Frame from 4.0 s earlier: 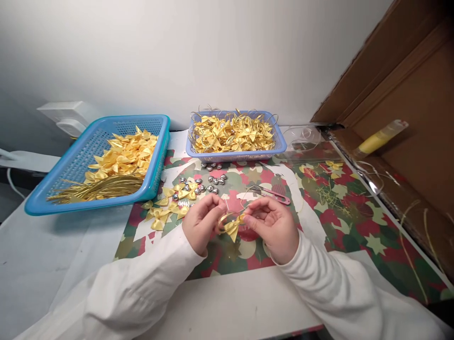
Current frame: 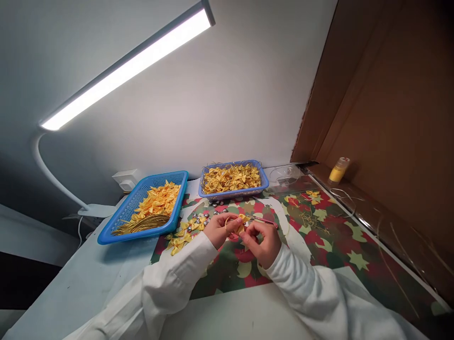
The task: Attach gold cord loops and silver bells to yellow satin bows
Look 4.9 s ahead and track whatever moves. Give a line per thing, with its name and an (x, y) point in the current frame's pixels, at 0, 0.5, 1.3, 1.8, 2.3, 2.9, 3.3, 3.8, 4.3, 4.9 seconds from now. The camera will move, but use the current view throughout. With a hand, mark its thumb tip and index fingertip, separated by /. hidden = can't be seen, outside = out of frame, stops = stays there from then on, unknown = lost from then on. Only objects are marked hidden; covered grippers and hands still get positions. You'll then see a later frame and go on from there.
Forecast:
yellow satin bow with silver bell and gold loop: (241, 223) (242, 228) (241, 227) (240, 235) (237, 236) (230, 240) stops
left hand: (245, 220)/(242, 223) (247, 226)/(240, 229) (244, 224)/(242, 227) (233, 234)/(236, 238) (224, 241)/(220, 249) (237, 242)/(232, 252) (235, 244)/(231, 251) (234, 245)/(230, 255) (235, 247)/(232, 251) (232, 246)/(229, 253)
right hand: (242, 233)/(251, 243) (246, 224)/(248, 231) (247, 222)/(247, 227) (248, 234)/(243, 238) (250, 237)/(245, 243) (238, 250)/(244, 252) (234, 247)/(241, 261) stops

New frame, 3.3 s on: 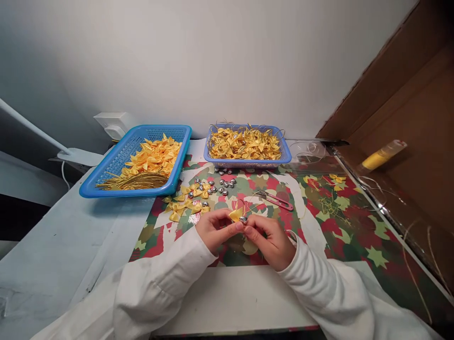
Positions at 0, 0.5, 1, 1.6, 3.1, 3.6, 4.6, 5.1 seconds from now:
yellow satin bow with silver bell and gold loop: (239, 217) (237, 219) (238, 218) (238, 218) (244, 224) (240, 223) (241, 221) (227, 195)
needle with thin gold thread: hidden hidden hidden hidden (255, 206) (245, 214) (250, 209) (257, 208)
left hand: (248, 224)/(239, 228) (243, 223)/(236, 231) (244, 225)/(239, 227) (240, 223)/(235, 228) (240, 227)/(239, 224) (237, 220)/(237, 218) (238, 213)/(236, 214) (222, 194)/(214, 196)
right hand: (244, 226)/(251, 241) (244, 227)/(250, 239) (245, 224)/(250, 236) (242, 227)/(251, 239) (255, 213)/(251, 214) (244, 218)/(245, 222) (247, 217)/(254, 216) (260, 206)/(259, 210)

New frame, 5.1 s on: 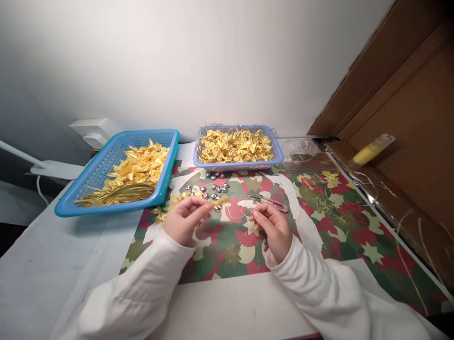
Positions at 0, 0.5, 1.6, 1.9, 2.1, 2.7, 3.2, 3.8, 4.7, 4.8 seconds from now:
needle with thin gold thread: (251, 213) (252, 215) hidden hidden hidden (240, 214) (232, 221) (234, 221) (235, 227) (234, 228)
left hand: (213, 203)/(205, 205) (212, 130)/(210, 130) (196, 228)/(198, 230) (194, 230)/(197, 232) (197, 232)/(199, 233) (235, 214)/(251, 204) (250, 232)/(250, 241) (235, 219)/(238, 217) (232, 224)/(230, 236) (229, 222)/(226, 236)
right hand: (254, 212)/(253, 216) (254, 210)/(254, 216) (247, 198)/(245, 192) (239, 196)/(237, 189) (242, 199)/(242, 193) (236, 227)/(239, 228) (235, 226)/(232, 220) (240, 225)/(240, 228) (237, 229)/(241, 235) (239, 227)/(242, 233)

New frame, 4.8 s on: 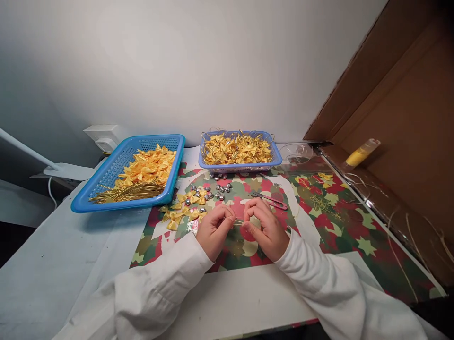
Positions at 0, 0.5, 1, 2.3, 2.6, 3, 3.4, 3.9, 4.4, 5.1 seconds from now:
left hand: (234, 216)/(231, 229) (234, 220)/(228, 233) (232, 221)/(227, 229) (235, 219)/(231, 231) (234, 210)/(230, 224) (231, 206)/(226, 220) (236, 211)/(232, 224) (237, 211)/(232, 225) (231, 207)/(225, 220) (240, 228)/(240, 228)
right hand: (243, 220)/(245, 226) (243, 221)/(246, 227) (243, 223)/(245, 226) (240, 225)/(242, 230) (243, 225)/(245, 230) (242, 231)/(247, 235) (243, 224)/(237, 221) (237, 221)/(236, 232) (237, 224)/(237, 233) (238, 220)/(240, 231)

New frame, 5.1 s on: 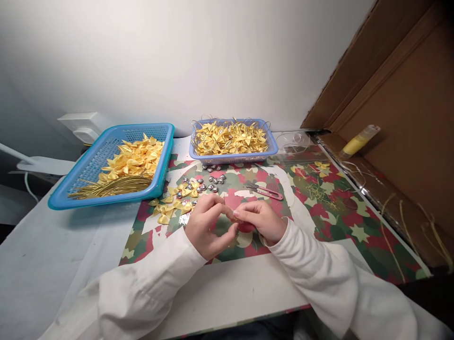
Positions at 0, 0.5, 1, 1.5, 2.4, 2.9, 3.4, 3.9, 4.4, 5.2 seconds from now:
needle with thin gold thread: (233, 216) (234, 216) (232, 214) (234, 221) (229, 216) (228, 214) (228, 215) (228, 209) (238, 223) (232, 214)
left hand: (234, 220)/(233, 220) (234, 216)/(234, 220) (234, 220)/(236, 211) (232, 212)/(235, 216) (226, 204)/(221, 216) (223, 201)/(217, 214) (220, 198)/(212, 211) (217, 198)/(210, 211) (241, 220)/(232, 238) (228, 212)/(229, 228)
right hand: (231, 212)/(234, 223) (232, 212)/(235, 223) (232, 211)/(233, 221) (231, 216)/(232, 226) (230, 222)/(232, 229) (232, 221)/(232, 229) (233, 221)/(233, 231) (242, 213)/(243, 222) (244, 220)/(241, 228) (260, 194)/(265, 193)

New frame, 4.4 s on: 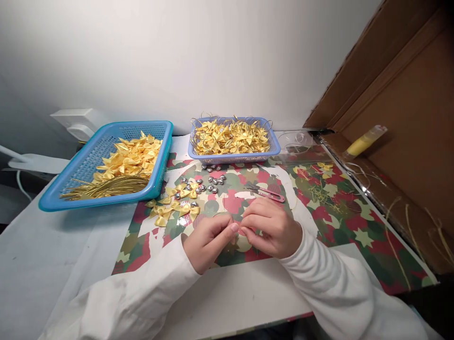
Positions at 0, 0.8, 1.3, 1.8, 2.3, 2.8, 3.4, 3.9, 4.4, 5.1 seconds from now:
needle with thin gold thread: (238, 228) (232, 218) (223, 205) (224, 205) (233, 211) hidden hidden (241, 218) (232, 221) (232, 221)
pink thread snips: (267, 194) (265, 193) (242, 212) (245, 207) (263, 195) stops
yellow satin bow: hidden hidden hidden hidden hidden hidden (195, 212) (221, 209) (223, 218) (223, 220)
left hand: (242, 225)/(232, 243) (228, 216)/(229, 233) (220, 206)/(225, 218) (224, 206)/(227, 219) (187, 214)/(200, 234) outside (189, 211)/(187, 215) (223, 214)/(211, 211) (223, 223)/(223, 207) (222, 224)/(225, 208)
right hand: (245, 225)/(242, 234) (260, 196)/(266, 195) (247, 210)/(242, 215) (249, 205)/(245, 208) (239, 206)/(234, 218) (242, 200)/(247, 211) (255, 197)/(249, 200) (242, 210)/(241, 216) (239, 224)/(236, 232) (242, 223)/(237, 230)

